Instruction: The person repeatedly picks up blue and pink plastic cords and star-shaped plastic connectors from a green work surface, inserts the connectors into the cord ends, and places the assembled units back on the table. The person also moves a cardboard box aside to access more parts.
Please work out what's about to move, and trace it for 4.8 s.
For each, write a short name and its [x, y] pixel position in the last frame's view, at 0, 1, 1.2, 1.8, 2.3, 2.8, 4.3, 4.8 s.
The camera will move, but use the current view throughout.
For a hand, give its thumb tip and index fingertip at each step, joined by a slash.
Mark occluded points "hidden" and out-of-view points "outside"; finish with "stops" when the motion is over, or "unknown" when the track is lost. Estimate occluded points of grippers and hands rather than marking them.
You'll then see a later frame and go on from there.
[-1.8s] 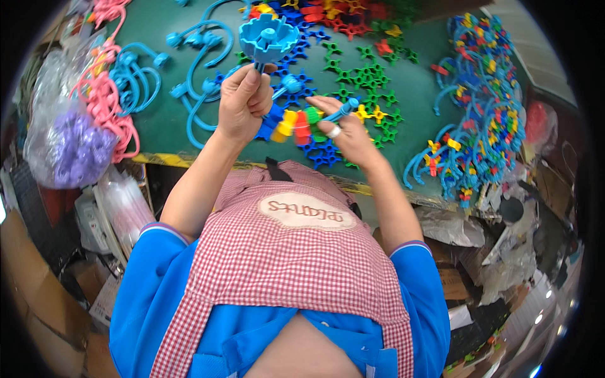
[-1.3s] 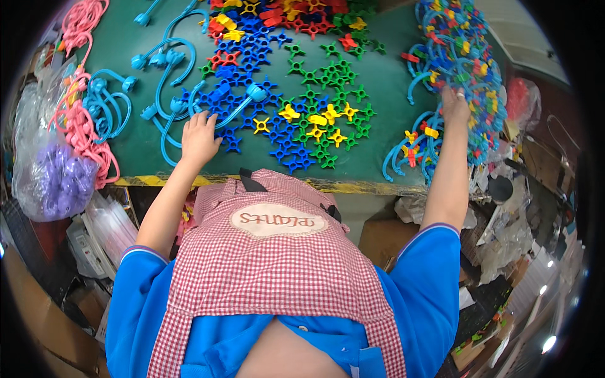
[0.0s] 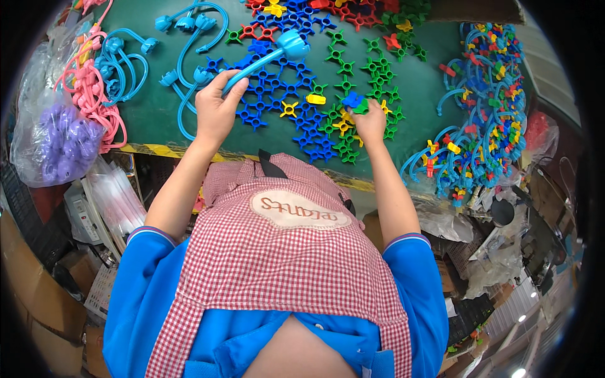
blue cord with flower end: [214, 93] [257, 101] [265, 91] [269, 53] [478, 90] hidden hidden hidden
blue cord with flower end: [181, 113] [181, 113] [181, 113] [181, 113] [181, 113] [178, 116] [212, 89] [204, 91]
stack of yellow, blue and green connectors: [354, 103] [335, 113] [307, 112] [316, 77] [481, 78] hidden hidden hidden
red star connector: [392, 42] [392, 42] [392, 42] [342, 70] [473, 97] hidden hidden hidden
left hand: [247, 80]/[245, 74] [290, 91]/[293, 102] [286, 79]/[294, 92] [287, 30]/[296, 48] [283, 75]/[282, 55] [190, 105]/[173, 97] [244, 73]/[242, 65] [236, 74]/[234, 66]
right hand: [348, 107]/[356, 102] [321, 125]/[324, 112] [317, 129]/[315, 97] [345, 83]/[346, 71] [485, 118]/[475, 112] [399, 38]/[417, 36] [342, 67]/[344, 54] [333, 58]/[337, 48]

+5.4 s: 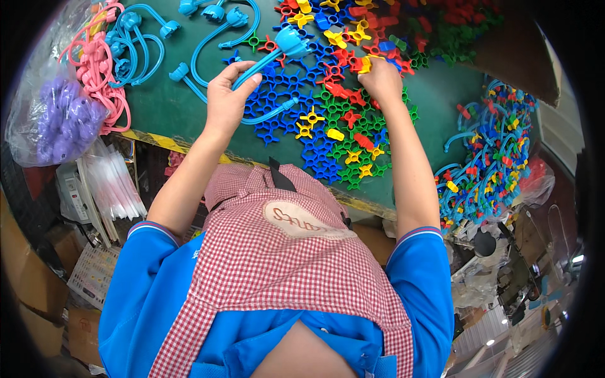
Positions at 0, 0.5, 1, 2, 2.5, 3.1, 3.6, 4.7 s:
blue cord with flower end: [225, 94] [227, 94] [258, 90] [312, 148] [361, 134] hidden hidden hidden
blue cord with flower end: [196, 54] [196, 54] [196, 54] [196, 54] [196, 54] [196, 54] [198, 52] [246, 66]
stack of colored star connectors: [361, 64] [343, 69] [379, 85] [369, 140] [356, 149] hidden hidden hidden
stack of colored star connectors: hidden hidden hidden hidden hidden hidden [383, 93] [361, 78]
left hand: [261, 77]/[259, 67] [263, 74]/[260, 64] [291, 74]/[290, 63] [345, 122]/[349, 105] [350, 97]/[356, 77] [220, 80]/[206, 63] [205, 55]/[192, 41] [268, 46]/[270, 45]
right hand: [362, 75]/[366, 62] [344, 80]/[345, 64] [371, 88]/[381, 82] [363, 151]/[369, 133] [405, 146]/[400, 141] [409, 120]/[414, 113] [384, 99]/[387, 85] [353, 86]/[360, 71]

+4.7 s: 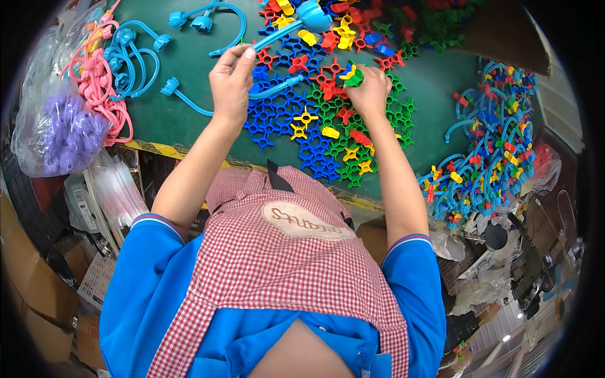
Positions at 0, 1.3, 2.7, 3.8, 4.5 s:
blue cord with flower end: [230, 71] [298, 126] hidden hidden hidden
blue cord with flower end: [205, 112] [205, 112] [205, 112] [253, 104] [267, 103]
stack of colored star connectors: [352, 76] [327, 145] hidden hidden hidden
stack of colored star connectors: hidden hidden [396, 135] [372, 109] [378, 108]
left hand: [251, 51]/[255, 50] [284, 88]/[301, 95] [194, 92]/[188, 94] [284, 87]/[282, 80] [305, 88]/[303, 79]
right hand: [345, 84]/[350, 69] [323, 166]/[331, 140] [391, 137]/[398, 126] [368, 116]/[373, 108] [370, 116]/[375, 106]

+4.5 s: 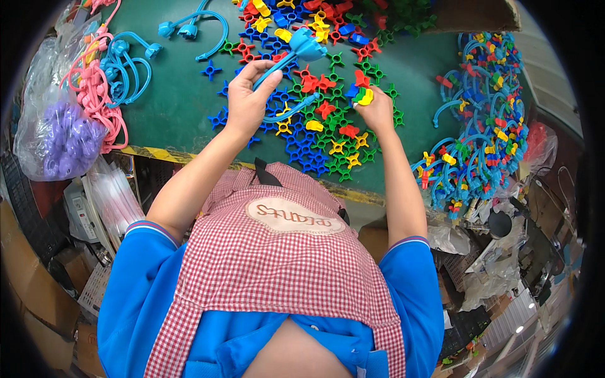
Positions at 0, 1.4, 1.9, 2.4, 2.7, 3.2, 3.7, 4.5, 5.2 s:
blue cord with flower end: [248, 94] [490, 157] hidden hidden hidden hidden hidden hidden hidden
blue cord with flower end: hidden hidden outside outside outside outside [221, 117] [269, 130] [192, 115]
blue cord with flower end: hidden hidden outside outside outside [192, 14] [222, 104] [242, 156] [242, 156]
bunch of blue cords: [128, 68] [128, 68] [128, 68] [141, 57] [184, 70] [173, 72] [167, 78] stops
left hand: [280, 74]/[278, 67] [287, 97]/[294, 86] [191, 76]/[173, 72] [167, 68]/[159, 47] [198, 100]/[206, 77] [190, 97]/[194, 74] outside [245, 76]/[236, 55] [210, 100]/[215, 86]
right hand: [353, 103]/[357, 93] [494, 168]/[491, 163] [357, 99]/[355, 93] outside outside [200, 23]/[209, 20] [250, 113]/[251, 105] [324, 123]/[312, 120] [323, 84]/[324, 69]

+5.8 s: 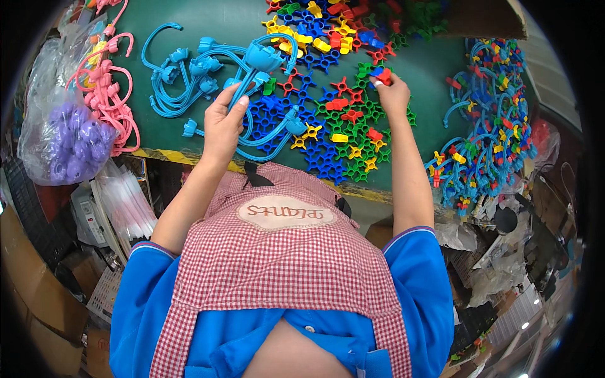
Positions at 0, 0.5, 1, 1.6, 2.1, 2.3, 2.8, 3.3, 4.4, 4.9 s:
blue cord with flower end: [228, 113] [236, 113] [234, 106] [251, 97] [251, 109] [262, 114] [322, 77] hidden hidden hidden
blue cord with flower end: [260, 158] [260, 158] [260, 158] [260, 158] [260, 158] [260, 158] [260, 158] [256, 156] [246, 85] [242, 82]
stack of colored star connectors: [380, 76] [364, 84] [341, 58] [357, 100] [329, 134] [332, 126] [342, 115] hidden hidden hidden
stack of blue, red and green connectors: hidden hidden hidden hidden hidden hidden hidden hidden [372, 72] [365, 85]
left hand: [247, 98]/[251, 84] [257, 95]/[260, 83] [256, 84]/[258, 73] [281, 74]/[281, 63] [293, 97]/[296, 79] [301, 111]/[310, 95] [315, 80]/[315, 53] [269, 155]/[266, 146] [271, 79]/[276, 71] [264, 72]/[270, 66]
right hand: [370, 80]/[377, 77] [362, 87]/[371, 83] [335, 67]/[339, 55] [357, 104]/[350, 92] [330, 141]/[327, 123] [335, 136]/[334, 116] [402, 121]/[397, 117] [423, 92]/[426, 89] [368, 76]/[373, 69] [357, 90]/[363, 84]

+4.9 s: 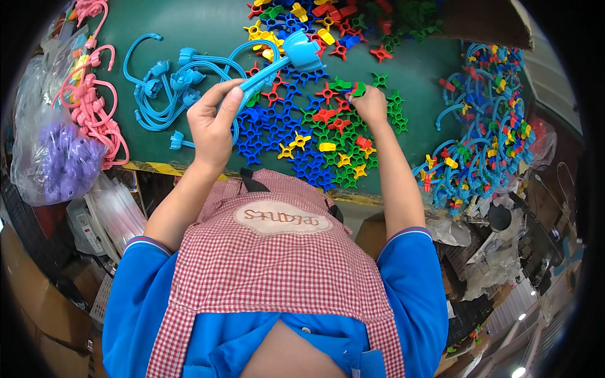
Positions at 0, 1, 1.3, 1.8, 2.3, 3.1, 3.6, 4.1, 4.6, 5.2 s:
blue cord with flower end: [219, 106] [231, 114] [244, 130] [233, 141] [255, 134] [469, 124] hidden hidden hidden hidden
blue cord with flower end: [253, 43] [253, 43] [253, 43] [253, 43] [253, 43] [253, 43] [278, 76] [257, 77] [237, 80] [204, 64]
stack of blue, red and green connectors: [354, 90] [331, 126] [306, 138] [285, 154] [282, 166] hidden hidden hidden hidden hidden
yellow star connector: [327, 146] [327, 146] [328, 147] [330, 148] [307, 165] hidden hidden hidden hidden hidden
stack of colored star connectors: hidden hidden hidden hidden hidden hidden [338, 75] [318, 53] [337, 67] [367, 115]
green star connector: [255, 98] [255, 98] [255, 98] [255, 98] [255, 98] [255, 98] [255, 98] [255, 98] [226, 114] hidden
left hand: [242, 93]/[248, 85] [243, 104]/[262, 103] [256, 121]/[277, 120] [251, 129]/[262, 127] [254, 120]/[275, 124] [251, 81]/[250, 65] [259, 108]/[263, 95] [263, 113]/[248, 107] [213, 129]/[222, 116] [217, 95]/[210, 92]
right hand: [345, 95]/[352, 88] [324, 136]/[321, 115] [311, 156]/[317, 133] [330, 150]/[333, 143] [312, 163]/[314, 139] [446, 133]/[452, 130] [340, 79]/[345, 65] [329, 59]/[331, 45] [339, 73]/[342, 59] [352, 116]/[361, 113]

